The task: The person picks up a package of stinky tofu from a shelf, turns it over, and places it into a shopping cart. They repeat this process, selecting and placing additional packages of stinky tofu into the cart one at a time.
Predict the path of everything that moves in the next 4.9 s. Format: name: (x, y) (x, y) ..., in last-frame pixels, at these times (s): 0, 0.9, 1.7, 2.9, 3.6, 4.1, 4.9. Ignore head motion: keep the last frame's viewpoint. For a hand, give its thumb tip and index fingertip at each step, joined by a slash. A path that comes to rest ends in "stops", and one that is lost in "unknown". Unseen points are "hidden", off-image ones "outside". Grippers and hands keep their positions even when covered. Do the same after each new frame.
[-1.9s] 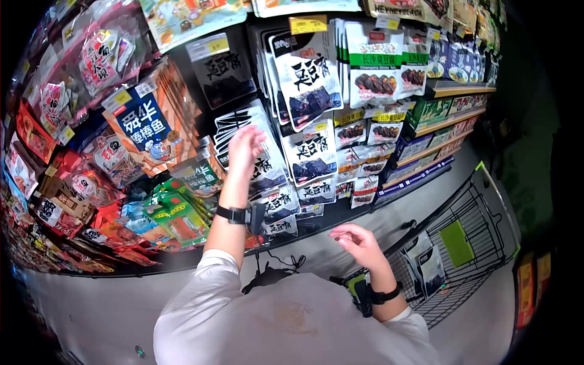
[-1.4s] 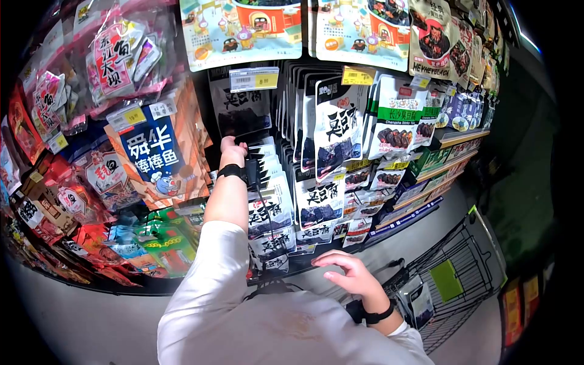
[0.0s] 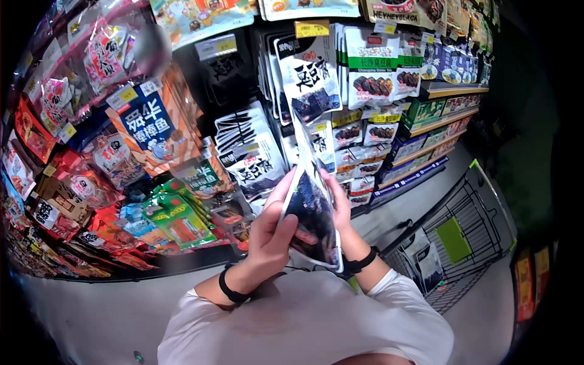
white and black stinky tofu pouch: (312, 199) (441, 224) (414, 276) (422, 251) stops
white and black stinky tofu pouch: (225, 71) (225, 71) (225, 71) (225, 71) (229, 71) (229, 84) (347, 178)
left hand: (294, 219)/(309, 199) (410, 295)/(431, 276) (383, 303)/(399, 289) (222, 102)/(221, 100) (229, 77)/(213, 74) (215, 85)/(220, 88) (330, 236)/(340, 208)
right hand: (316, 197)/(331, 170) (437, 253)/(438, 238) (422, 278)/(419, 275) (339, 216)/(333, 204) (307, 195)/(301, 186) (314, 204)/(307, 194) (326, 209)/(338, 181)

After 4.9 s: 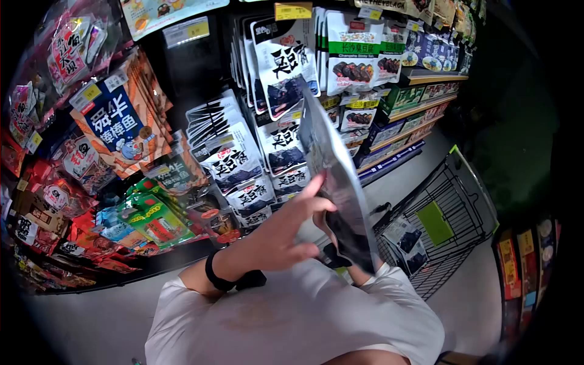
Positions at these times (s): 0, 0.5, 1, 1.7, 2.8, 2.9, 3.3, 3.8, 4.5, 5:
white and black stinky tofu pouch: (336, 173) (403, 170) (372, 193) (397, 255) (414, 247) stops
white and black stinky tofu pouch: hidden hidden hidden hidden (196, 58) (196, 58) (194, 61) (197, 62) (198, 97) (330, 223)
left hand: (323, 240)/(331, 207) (347, 190)/(355, 165) (378, 221)/(383, 210) (364, 275)/(370, 263) (237, 112)/(239, 107) (205, 92)/(209, 90) (189, 82)/(192, 79) (194, 80)/(197, 78) (178, 138)/(182, 130) (290, 280)/(296, 271)
right hand: (312, 205)/(323, 176) (389, 210)/(370, 192) (409, 225)/(404, 212) (417, 263)/(416, 261) (329, 207)/(320, 197) (303, 210)/(291, 197) (259, 200)/(249, 189) (266, 189)/(256, 176) (305, 230)/(294, 222) (341, 260)/(323, 234)

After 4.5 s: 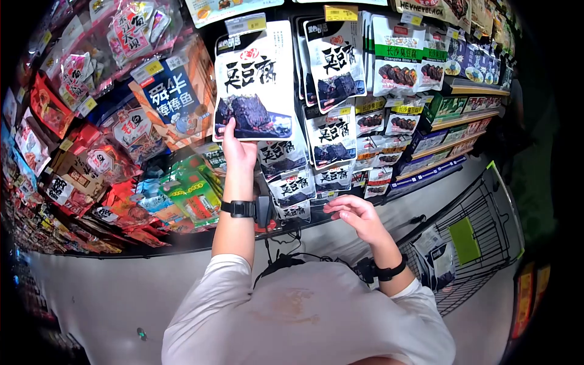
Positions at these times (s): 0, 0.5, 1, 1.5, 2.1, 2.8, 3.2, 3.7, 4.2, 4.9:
white and black stinky tofu pouch: (254, 84) (365, 211) (358, 298) (273, 345) (255, 340) (440, 280) (441, 261) (434, 250) stops
left hand: (232, 117)/(237, 111) (318, 257)/(325, 247) (331, 364)/(347, 361) outside/(238, 364) outside (362, 318)/(366, 309) (360, 301)/(364, 294) (353, 283)/(357, 275) (272, 170)/(264, 165) (257, 151)/(253, 153)
right hand: (340, 211)/(331, 203) (369, 246)/(356, 220) (397, 320)/(361, 303) (322, 359)/(285, 347) outside (441, 298)/(440, 297) (450, 273)/(449, 276) (426, 265)/(423, 264) (389, 216)/(384, 214) (298, 148)/(302, 140)

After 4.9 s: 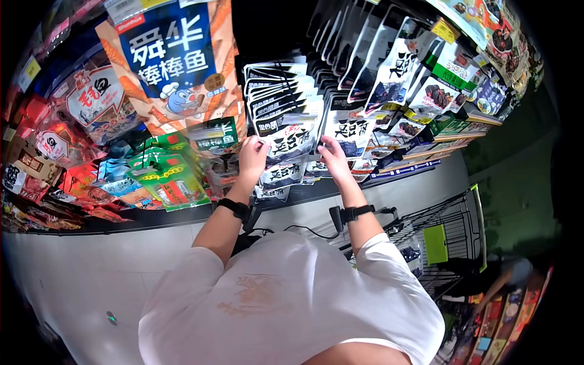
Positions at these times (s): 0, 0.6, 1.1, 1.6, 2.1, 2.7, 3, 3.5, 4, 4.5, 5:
white and black stinky tofu pouch: (290, 140) (301, 150) (351, 172) (382, 203) (389, 235) (399, 254) (403, 230) (426, 243) (399, 272) (416, 268) (413, 265)
left hand: (269, 141)/(262, 141) (274, 147)/(274, 148) (281, 174)/(280, 177) (380, 220)/(379, 204) (400, 246)/(402, 234) (411, 273)/(412, 264) (416, 254)/(413, 240) (433, 267)/(434, 258) (406, 285)/(402, 283) (383, 272)/(381, 271) (324, 217)/(324, 215)
right hand: (320, 146)/(323, 135) (326, 123)/(327, 122) (379, 164)/(379, 162) (401, 236)/(398, 224) (439, 246)/(433, 241) (442, 271)/(439, 267) (431, 273)/(424, 271) (432, 289)/(434, 283) (407, 297)/(408, 295) (425, 287)/(424, 288) (401, 271)/(398, 270)

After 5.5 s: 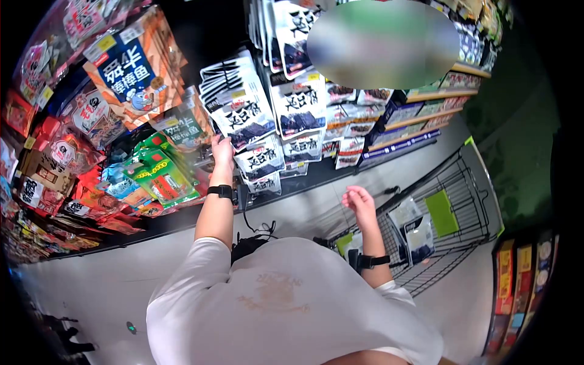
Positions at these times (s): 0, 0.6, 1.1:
white and black stinky tofu pouch: (245, 116) (241, 118) (234, 131)
left hand: (229, 136)/(222, 133) (223, 125)/(224, 131) (209, 133)/(216, 134)
right hand: (352, 190)/(348, 186) (321, 175)/(316, 174) (318, 180)/(313, 179)

